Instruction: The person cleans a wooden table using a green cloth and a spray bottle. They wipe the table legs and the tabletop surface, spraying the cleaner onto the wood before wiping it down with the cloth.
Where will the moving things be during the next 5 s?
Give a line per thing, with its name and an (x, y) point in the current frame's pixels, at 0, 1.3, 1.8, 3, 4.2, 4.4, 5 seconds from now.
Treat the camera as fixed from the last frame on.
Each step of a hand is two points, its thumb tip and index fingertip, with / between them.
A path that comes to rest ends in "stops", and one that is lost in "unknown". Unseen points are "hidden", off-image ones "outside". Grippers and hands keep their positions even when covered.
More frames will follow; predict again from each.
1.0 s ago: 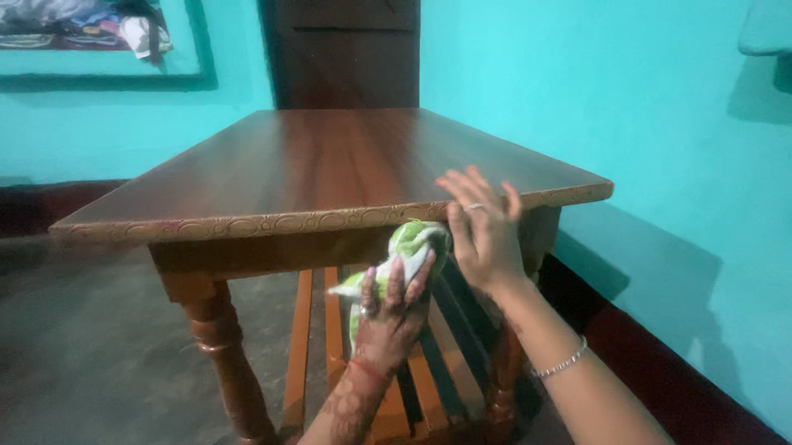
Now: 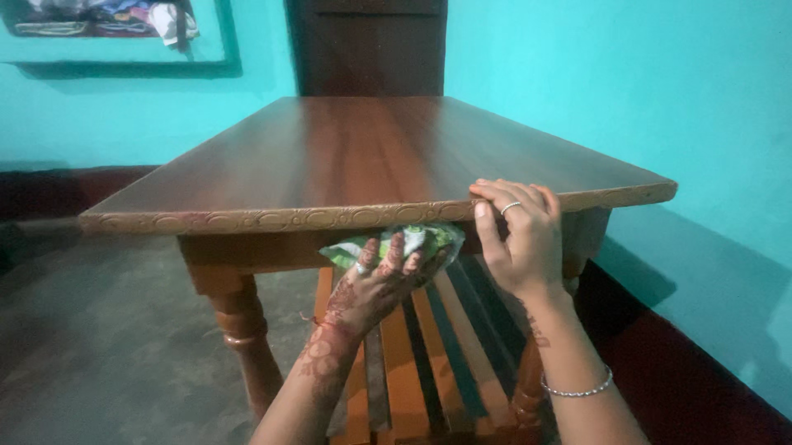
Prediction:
green and white cloth: (396, 247) (311, 255) (257, 263) (225, 267) (298, 346) (308, 355) (284, 331)
left hand: (403, 275)/(440, 258) (335, 276)/(372, 251) (277, 279)/(310, 249) (263, 276)/(253, 248) (291, 315)/(260, 283) (279, 309)/(249, 292) (194, 322)/(239, 291)
right hand: (486, 204)/(475, 194) (397, 209)/(391, 197) (400, 211)/(391, 198) (400, 213)/(391, 198) (392, 231)/(394, 190) (359, 295)/(365, 253) (291, 282)/(262, 294)

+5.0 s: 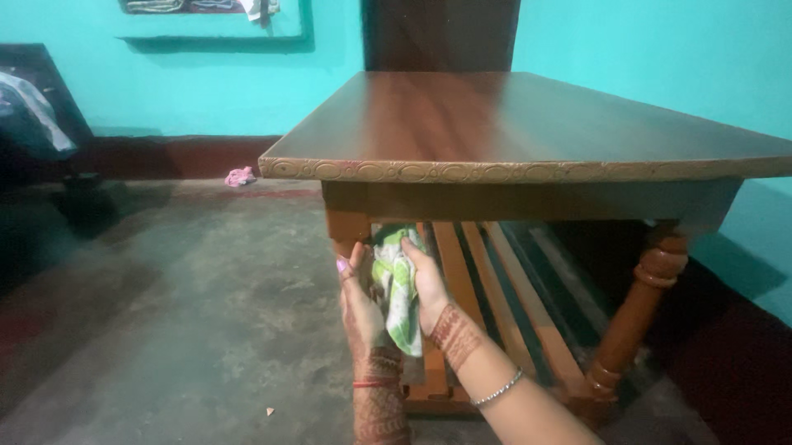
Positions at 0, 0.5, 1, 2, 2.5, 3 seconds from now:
green and white cloth: (398, 284) (408, 269) (457, 263) (541, 262) (591, 259) (636, 258)
left hand: (335, 266)/(361, 245) (347, 260)/(368, 241) (368, 266)/(400, 242) (398, 233)/(412, 210) (382, 244)/(419, 221) (375, 252)/(419, 228)
right hand: (405, 240)/(378, 249) (423, 225)/(399, 229) (478, 227)/(456, 223) (568, 234)/(539, 223) (620, 234)/(590, 221) (673, 235)/(638, 217)

